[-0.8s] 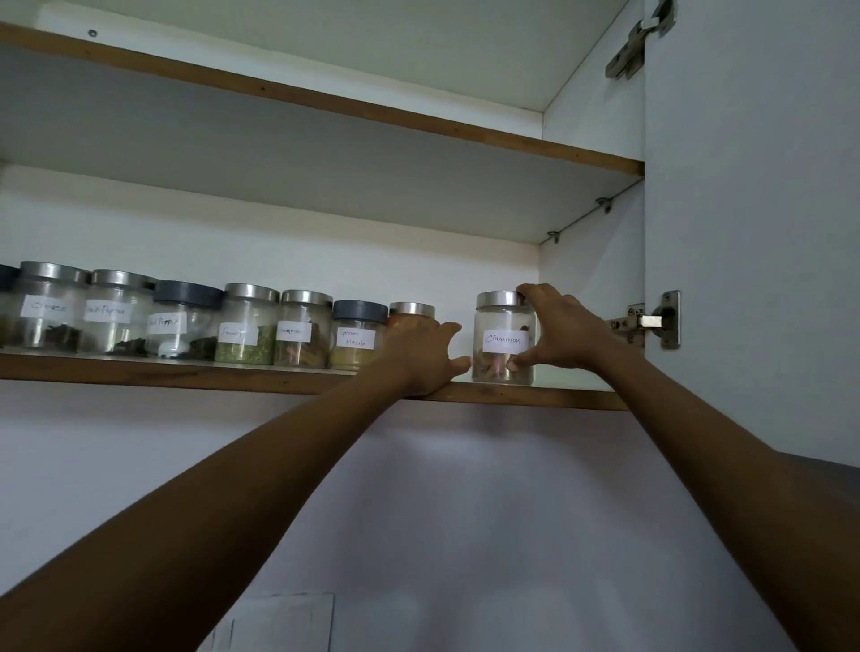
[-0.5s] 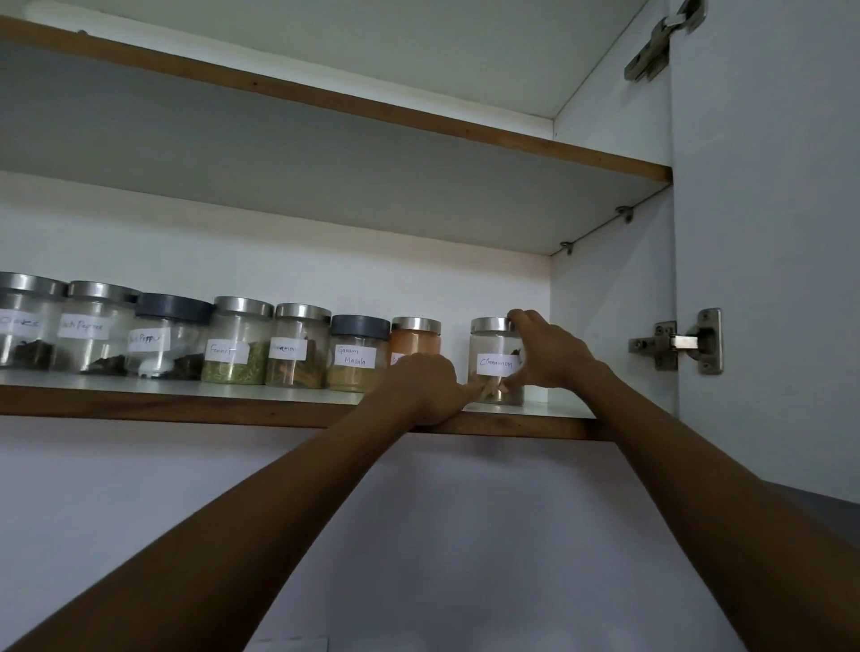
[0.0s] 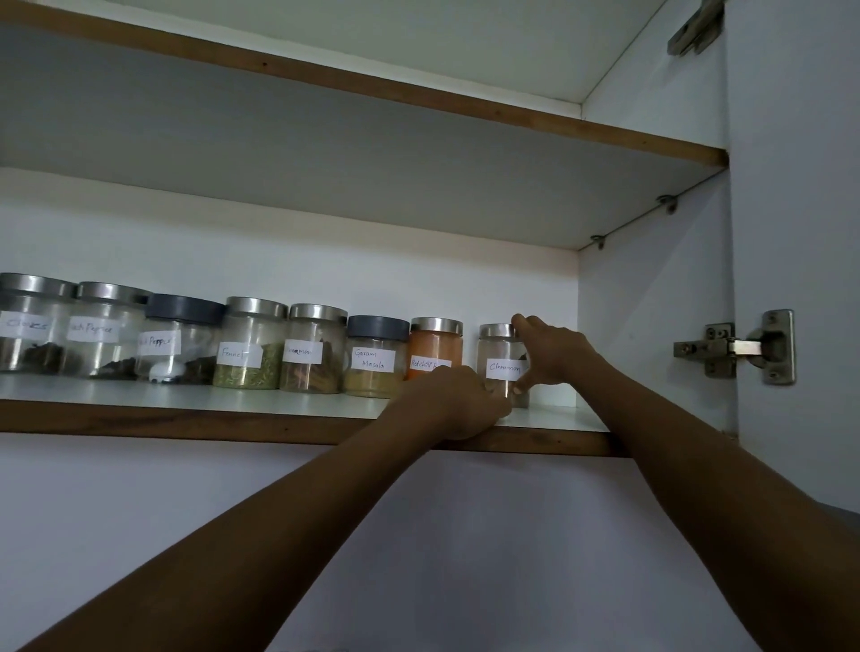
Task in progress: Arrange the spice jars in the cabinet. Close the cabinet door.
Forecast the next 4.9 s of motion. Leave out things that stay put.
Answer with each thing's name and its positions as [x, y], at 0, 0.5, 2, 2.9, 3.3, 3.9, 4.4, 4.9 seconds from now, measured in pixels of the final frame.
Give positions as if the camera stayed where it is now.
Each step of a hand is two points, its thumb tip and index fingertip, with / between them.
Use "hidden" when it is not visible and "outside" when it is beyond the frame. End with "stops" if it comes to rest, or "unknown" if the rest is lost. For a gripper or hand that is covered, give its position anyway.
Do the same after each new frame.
brown wooden cabinet door: [800, 249] [800, 249] [800, 249] [800, 249] outside outside outside outside

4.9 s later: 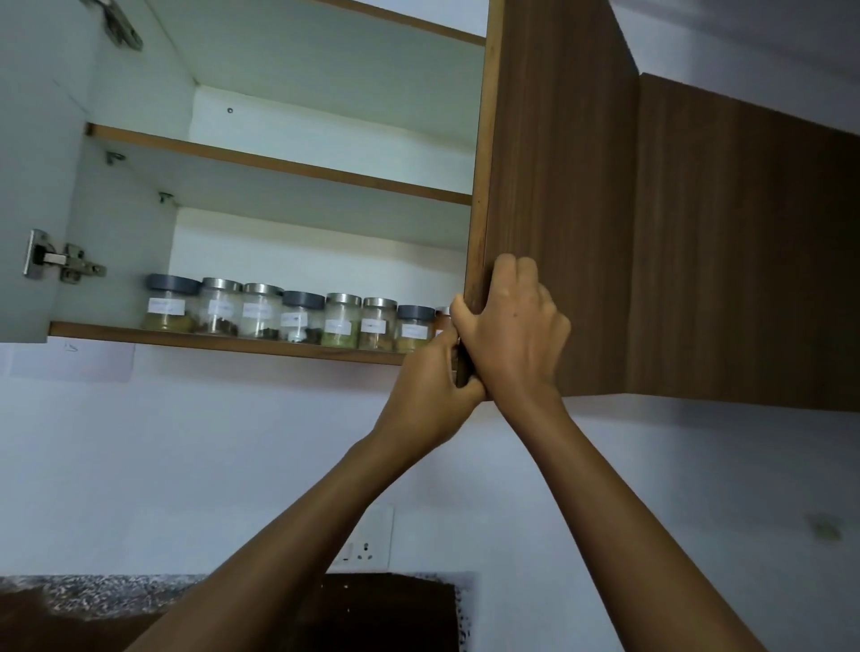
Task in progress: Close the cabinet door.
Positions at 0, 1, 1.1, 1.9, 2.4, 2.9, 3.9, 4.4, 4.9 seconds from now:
brown wooden cabinet door: [558, 195] [497, 236] [495, 239] [477, 214] stops
brown wooden cabinet door: [38, 161] [38, 161] [38, 161] [38, 161] [38, 161] [38, 161] outside [157, 117] [212, 144]
left hand: [491, 372]/[488, 339] [371, 358]/[368, 327] [370, 359]/[366, 327] [294, 342]/[312, 336] outside/[36, 306] unknown
right hand: [463, 293]/[493, 283] [368, 322]/[395, 282] [368, 324]/[395, 284] [351, 335]/[349, 326] [53, 314]/[38, 307] outside outside [57, 173]/[51, 167] [282, 254]/[287, 260]

